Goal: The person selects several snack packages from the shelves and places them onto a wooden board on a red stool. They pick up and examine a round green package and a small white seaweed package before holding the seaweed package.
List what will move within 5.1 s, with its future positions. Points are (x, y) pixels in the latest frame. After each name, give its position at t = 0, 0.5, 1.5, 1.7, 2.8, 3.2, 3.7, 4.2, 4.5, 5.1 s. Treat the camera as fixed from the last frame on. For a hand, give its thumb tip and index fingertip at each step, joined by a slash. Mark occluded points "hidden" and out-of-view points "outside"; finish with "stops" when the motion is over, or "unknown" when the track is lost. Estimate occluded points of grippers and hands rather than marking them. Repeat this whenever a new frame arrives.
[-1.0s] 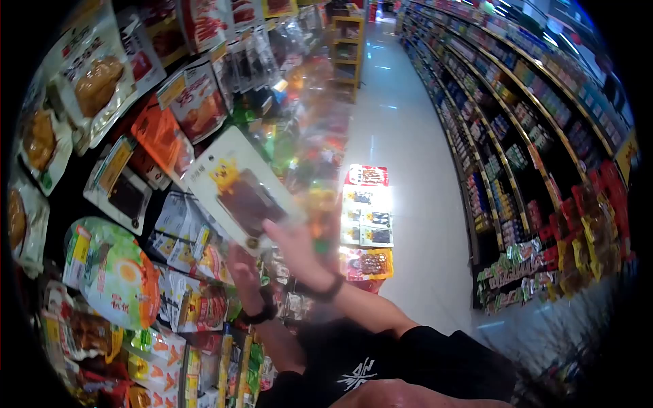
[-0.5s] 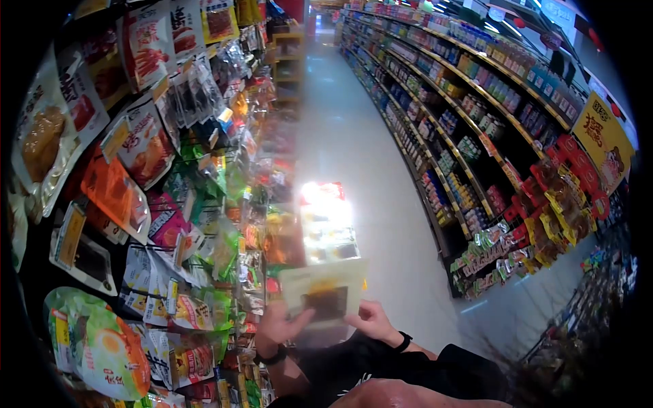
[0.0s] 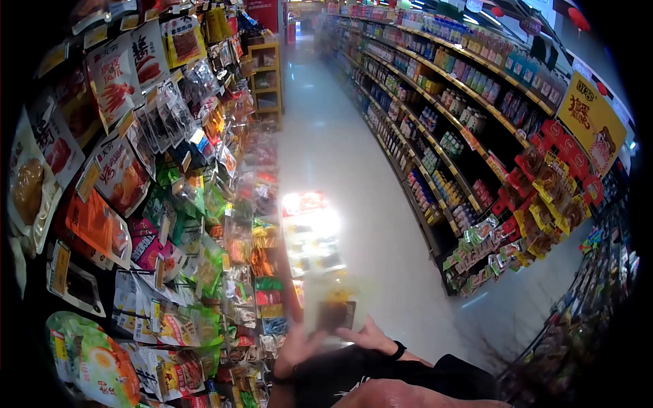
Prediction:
white seaweed snack package: (335, 308) (378, 306) (468, 278) (476, 279) (463, 258) (445, 232) (437, 211) (433, 202) (429, 194) (434, 170)
left hand: (324, 334)/(322, 325) (366, 324)/(364, 317) (467, 289)/(455, 297) (472, 289)/(457, 297) (458, 268)/(453, 269) (450, 244)/(447, 244) (437, 227)/(434, 227) (439, 212)/(433, 216) (435, 204)/(430, 209) (438, 183)/(433, 180)
right hand: (339, 332)/(337, 309) (383, 323)/(380, 311) (469, 294)/(466, 295) (480, 290)/(477, 293) (471, 262)/(467, 267) (457, 244)/(454, 249) (451, 222)/(449, 224) (445, 213)/(443, 215) (443, 202)/(441, 205) (445, 177)/(442, 177)

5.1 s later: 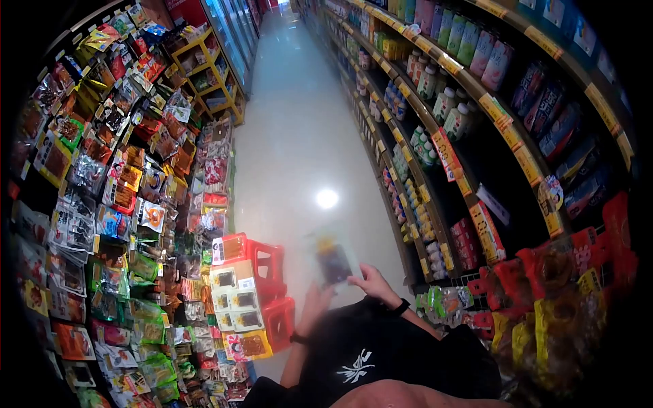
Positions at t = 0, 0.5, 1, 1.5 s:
white seaweed snack package: (332, 261) (359, 245) (347, 238) (301, 237)
left hand: (330, 289)/(326, 280) (357, 273)/(354, 276) (352, 263)/(350, 266) (300, 257)/(299, 266)
right hand: (349, 277)/(348, 272) (379, 257)/(379, 258) (369, 247)/(370, 248) (327, 251)/(324, 249)

